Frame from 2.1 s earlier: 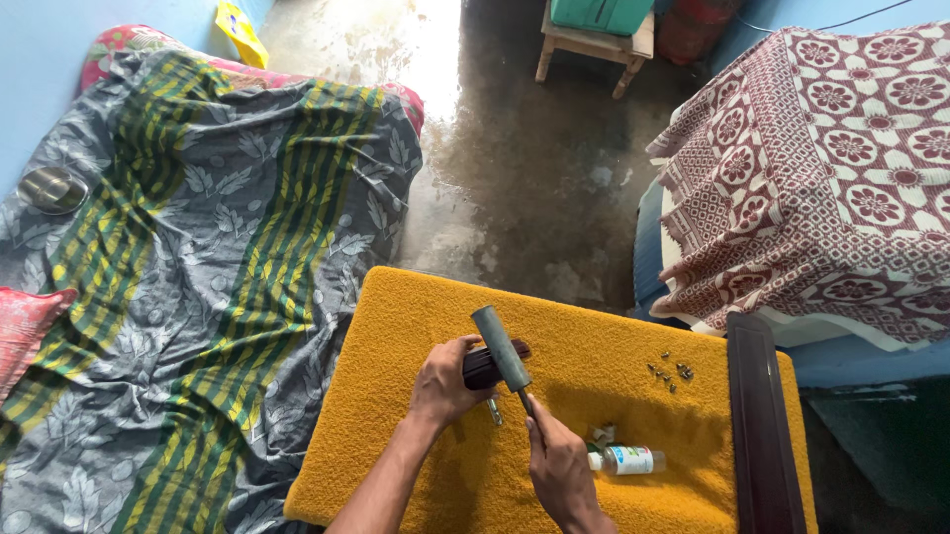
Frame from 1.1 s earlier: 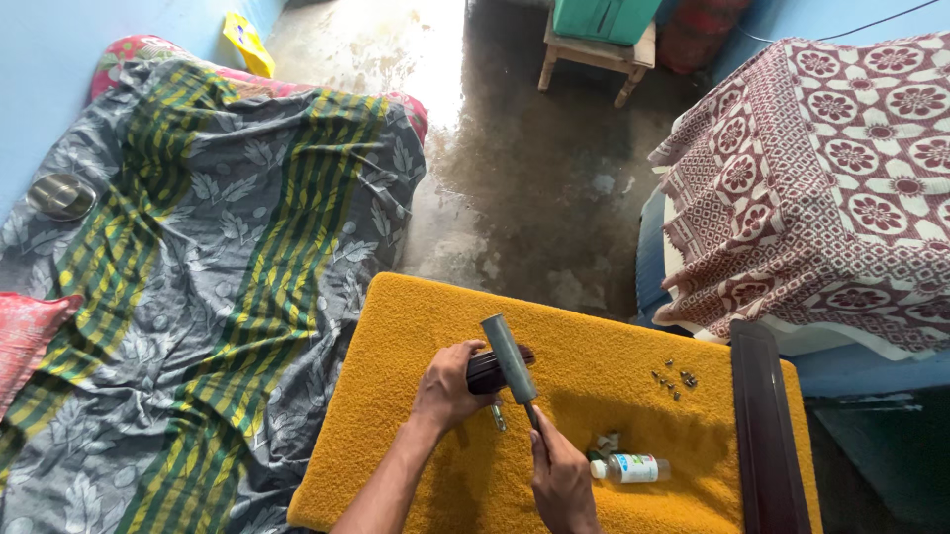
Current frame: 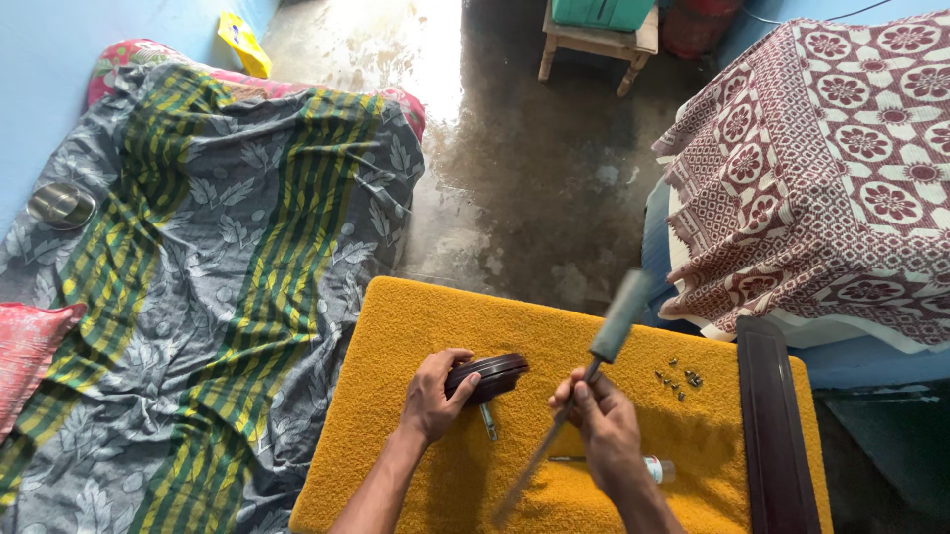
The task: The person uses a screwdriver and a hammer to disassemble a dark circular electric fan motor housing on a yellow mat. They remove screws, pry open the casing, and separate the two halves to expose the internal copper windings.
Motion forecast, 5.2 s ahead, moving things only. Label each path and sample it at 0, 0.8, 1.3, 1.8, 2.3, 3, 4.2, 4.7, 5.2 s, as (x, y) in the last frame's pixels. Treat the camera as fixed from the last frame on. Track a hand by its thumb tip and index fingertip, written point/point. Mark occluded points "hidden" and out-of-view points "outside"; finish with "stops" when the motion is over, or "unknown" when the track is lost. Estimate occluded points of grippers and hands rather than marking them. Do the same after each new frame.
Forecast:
dark round fan motor housing: (488, 378) (480, 378) (484, 371) (488, 388) (481, 385) (479, 396) (478, 406) (488, 394) (470, 392)
hammer with grey cylindrical head and metal rod: (591, 371) (632, 335) (623, 401) (609, 334) (613, 331) (539, 379) (613, 413) stops
left hand: (478, 374)/(468, 356) (467, 377)/(465, 358) (473, 362)/(470, 352) (458, 352)/(456, 351) (449, 352)/(443, 353) (466, 405)/(447, 371) (427, 371)/(446, 379) (437, 366)/(448, 360) (445, 358)/(452, 355)
right hand: (580, 387)/(568, 381) (607, 344)/(605, 334) (585, 398)/(592, 398) (583, 341)/(580, 340) (588, 338)/(585, 335) (539, 389)/(533, 397) (528, 384)/(508, 397) (543, 373)/(537, 358) (472, 416)/(485, 354)

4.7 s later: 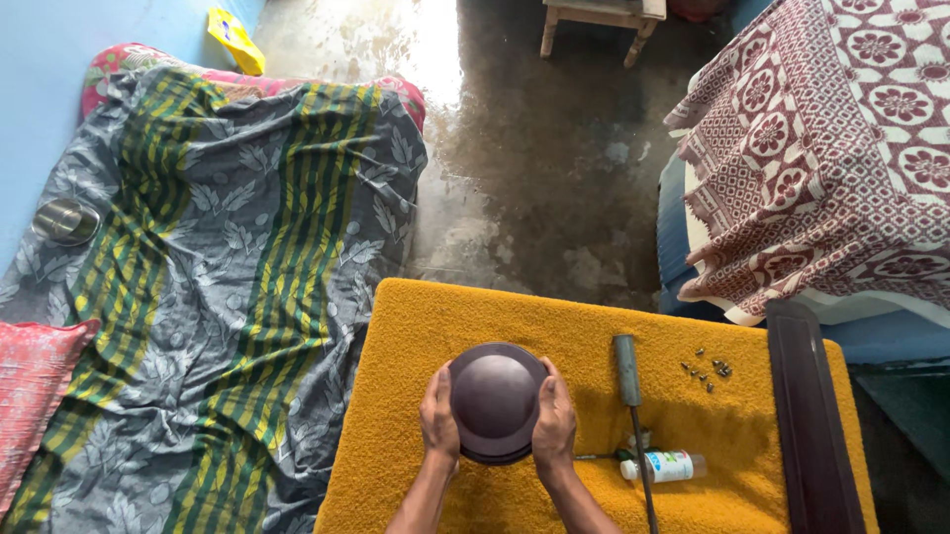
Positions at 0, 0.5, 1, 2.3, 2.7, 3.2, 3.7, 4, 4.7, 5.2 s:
dark round fan motor housing: (496, 400) (477, 401) (485, 413) (482, 411) (487, 401) (490, 401) (487, 401) (487, 400) (498, 403) (501, 416)
green-handled screwdriver: (612, 455) (612, 455) hidden (611, 455) (546, 407) (514, 410) (504, 409) (508, 411) (499, 414) (520, 415)
left hand: (441, 375)/(452, 366) (449, 366)/(456, 359) (474, 364)/(461, 338) (448, 366)/(442, 351) (441, 359)/(434, 356) (449, 355)/(440, 352) (461, 356)/(442, 349) (462, 354)/(443, 349) (473, 347)/(441, 338) (499, 359)/(456, 335)
right hand: (551, 378)/(544, 360) (479, 427)/(489, 363) (500, 436)/(485, 360) (610, 457)/(602, 444) (545, 416)/(536, 394) (521, 419)/(507, 411) (519, 421)/(509, 409) (513, 420)/(507, 414) (515, 447)/(497, 408) (533, 417)/(542, 424)

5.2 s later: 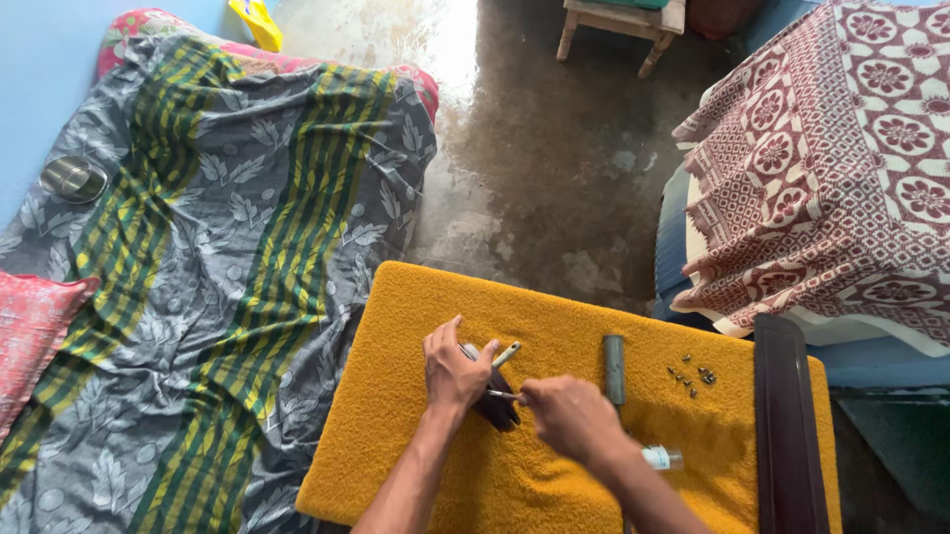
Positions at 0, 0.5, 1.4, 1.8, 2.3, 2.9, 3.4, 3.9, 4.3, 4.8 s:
dark round fan motor housing: (494, 398) (497, 393) (486, 384) (484, 390) (482, 392) (489, 389) (483, 385) (475, 379) (468, 379) (473, 391)
green-handled screwdriver: (514, 396) (506, 400) (518, 411) (506, 408) (491, 410) (507, 397) (504, 399) (510, 403) (512, 353) (507, 357)
left hand: (497, 342)/(457, 316) (487, 334)/(450, 321) (484, 311)/(443, 308) (481, 314)/(442, 310) (473, 306)/(445, 309) (488, 315)/(452, 311) (465, 313)/(436, 313) (444, 321)/(428, 318) (426, 330)/(431, 323) (448, 340)/(450, 329)
right hand: (526, 400)/(534, 408) (518, 424)/(519, 418) (529, 424)/(519, 413) (510, 415)/(498, 411) (505, 434)/(505, 430) (519, 405)/(514, 404) (525, 412)/(525, 412) (519, 412)/(524, 416) (477, 391)/(514, 378) (458, 366)/(504, 375)

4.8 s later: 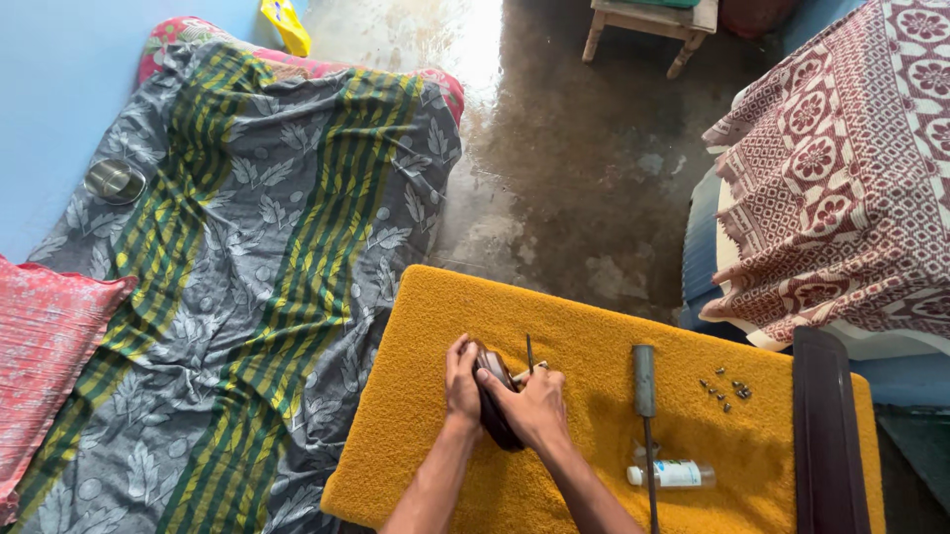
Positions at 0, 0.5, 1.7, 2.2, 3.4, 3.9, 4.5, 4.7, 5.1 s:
dark round fan motor housing: (494, 398) (498, 377) (515, 382) (521, 387) (507, 356) (513, 372) (495, 390) (483, 396) (480, 386)
green-handled screwdriver: (530, 365) (544, 384) (534, 376) (550, 363) (519, 387) (525, 427) (589, 423) (602, 422) (602, 422)
left hand: (469, 345)/(471, 334) (473, 341)/(468, 315) (500, 338)/(493, 321) (505, 342)/(496, 324) (497, 355)/(495, 322) (481, 357)/(482, 331) (461, 354)/(463, 338) (444, 362)/(445, 345) (440, 355)/(444, 335)
right hand: (480, 373)/(526, 383) (501, 386)/(530, 372) (519, 384)/(533, 363) (534, 363)/(544, 354) (501, 379)/(510, 367) (502, 410)/(514, 402) (572, 411)/(582, 393) (534, 388)/(533, 377) (531, 387)/(533, 376)

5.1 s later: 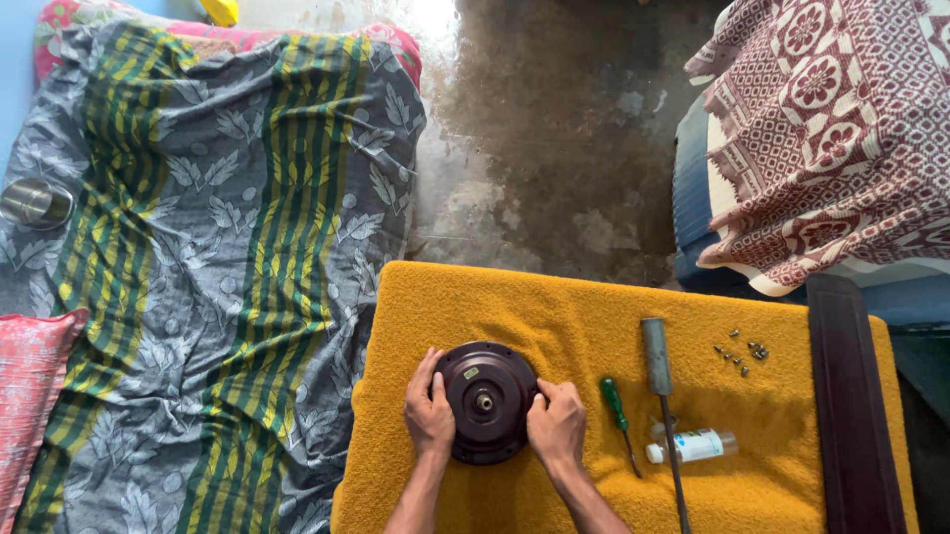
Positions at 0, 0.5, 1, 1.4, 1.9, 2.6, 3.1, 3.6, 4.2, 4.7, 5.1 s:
dark round fan motor housing: (484, 402) (495, 398) (503, 396) (490, 400) (537, 432) (536, 403) (530, 396) stops
left hand: (436, 374)/(438, 351) (462, 381)/(443, 356) (507, 403)/(506, 388) (479, 363)/(493, 385) (442, 370)/(466, 394) (487, 358)/(496, 333) (491, 358)/(492, 335) (491, 355)/(490, 334) (488, 362)/(490, 348) (491, 362)/(491, 343) (492, 364)/(483, 351)
right hand: (539, 395)/(540, 381) (550, 377)/(548, 364) (604, 395)/(598, 384) (544, 416)/(533, 400) (584, 382)/(549, 376) (578, 353)/(562, 368) (578, 358)/(569, 341) (571, 351)/(558, 339) (571, 358)/(556, 346) (574, 358)/(556, 349) (574, 363)/(570, 355)

